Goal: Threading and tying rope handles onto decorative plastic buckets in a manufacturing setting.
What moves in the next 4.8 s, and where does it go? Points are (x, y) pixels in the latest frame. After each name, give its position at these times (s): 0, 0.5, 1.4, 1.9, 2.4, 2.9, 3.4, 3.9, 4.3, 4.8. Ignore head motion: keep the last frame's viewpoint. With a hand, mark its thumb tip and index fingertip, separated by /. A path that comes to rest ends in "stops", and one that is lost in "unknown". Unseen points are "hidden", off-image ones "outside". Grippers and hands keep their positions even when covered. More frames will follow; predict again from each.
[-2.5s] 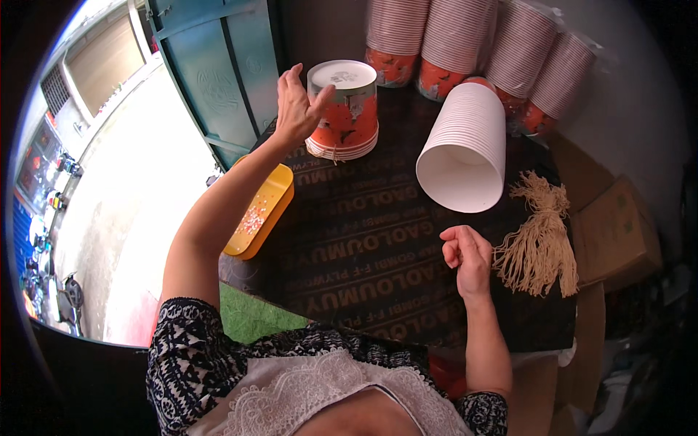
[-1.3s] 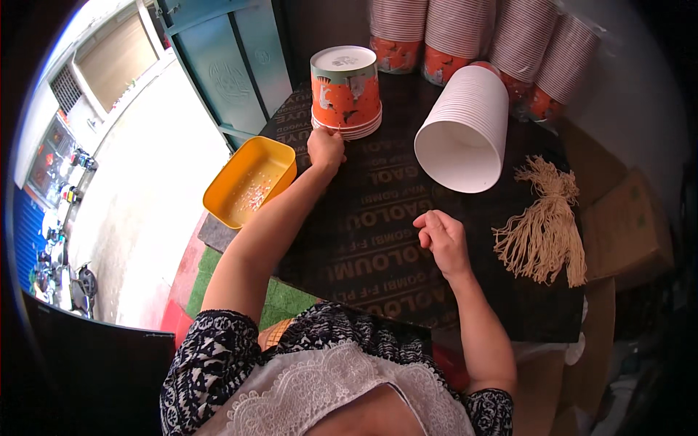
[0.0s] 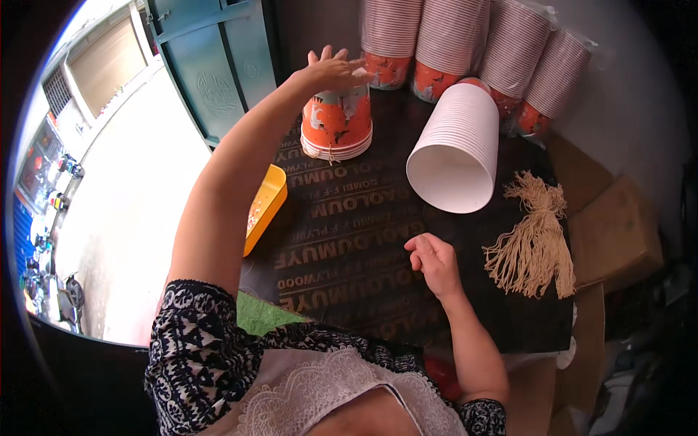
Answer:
orange patterned bucket: (449, 177) (449, 177) (449, 177) (452, 176) (451, 175) (436, 212) (406, 194) (402, 202) (419, 213) (425, 213)
left hand: (375, 84)/(369, 65) (382, 87)/(372, 73) (390, 146)/(388, 141) (417, 161)/(405, 162) (411, 158)/(406, 157) (375, 163)/(394, 152) (374, 174)/(380, 147) (396, 186)/(401, 154) (419, 201)/(427, 169) (418, 200)/(426, 168)
right hand: (420, 238)/(411, 251) (419, 241)/(411, 254) (452, 221)/(448, 225) (485, 199)/(495, 203) (485, 196)/(491, 199) (482, 233)/(481, 228) (451, 225)/(442, 230) (450, 231)/(444, 246) (490, 260)/(483, 261) (509, 268)/(510, 267)

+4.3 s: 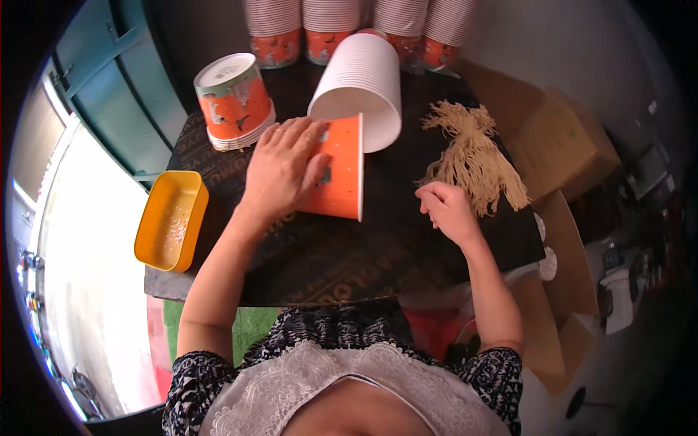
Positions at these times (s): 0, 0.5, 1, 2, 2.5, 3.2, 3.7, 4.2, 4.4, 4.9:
orange patterned bucket: (325, 167) (331, 165) (331, 166) (331, 167) (325, 158) (279, 157) (274, 159) (273, 169) stops
beige rope strand: hidden hidden hidden hidden (399, 217) (382, 206) (388, 217) (389, 230) (385, 233) (388, 226)
left hand: (322, 155)/(320, 121) (321, 155)/(319, 121) (319, 156)/(316, 123) (318, 157)/(315, 123) (326, 175)/(298, 117) (228, 175)/(214, 141) (280, 202)/(279, 192) (294, 250)/(295, 228) (306, 252)/(306, 234) (267, 224)/(264, 224)
right hand: (423, 192)/(417, 196) (449, 195)/(449, 194) (450, 185)/(450, 184) (442, 192)/(440, 191) (356, 261)/(358, 256) (324, 231)/(325, 227) (317, 234)/(317, 238) (323, 245)/(326, 242) (321, 254)/(326, 249) (331, 233)/(338, 235)

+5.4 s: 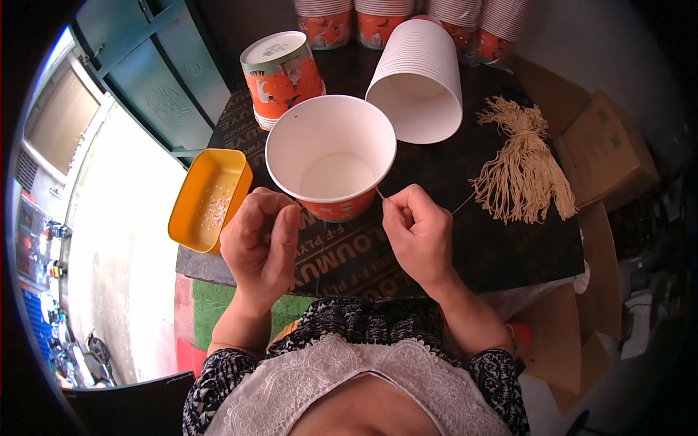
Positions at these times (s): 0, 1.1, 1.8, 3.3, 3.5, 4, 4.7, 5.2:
orange patterned bucket: (330, 156) (329, 149) (338, 160) (343, 145) (338, 148) (347, 144) stops
beige rope strand: (453, 213) (446, 218) (393, 201) (454, 201) stops
left hand: (290, 209)/(289, 213) (358, 179)/(363, 175) (369, 201)/(361, 199) (376, 176)/(375, 177) (374, 177)/(379, 179) (383, 171)/(380, 180) (389, 189)/(386, 188) (388, 187)/(386, 185)
right hand: (387, 204)/(398, 212) (376, 186)/(383, 187) (394, 202)/(404, 197) (390, 188)/(392, 185) (391, 185)/(393, 176) (394, 190)/(392, 178) (397, 182)/(396, 187) (404, 185)/(403, 184)

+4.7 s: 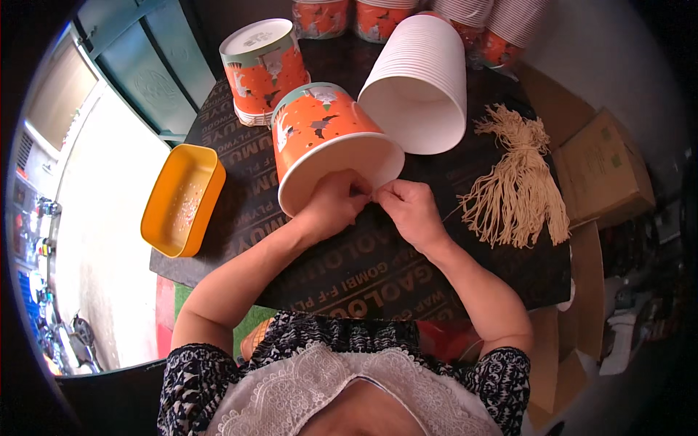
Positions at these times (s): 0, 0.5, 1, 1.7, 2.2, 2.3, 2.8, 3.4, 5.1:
beige rope strand: (445, 218) (444, 219) (442, 217) (442, 217) (439, 216) (440, 216) (440, 215) (439, 214) (432, 209)
right hand: (378, 192)/(377, 197) (384, 199)/(383, 198) (383, 195)/(378, 171) (378, 194)/(375, 182) (379, 196)/(382, 190) (380, 195)/(382, 189) (379, 200)/(376, 189) (378, 198)/(382, 193) (371, 201)/(374, 198)

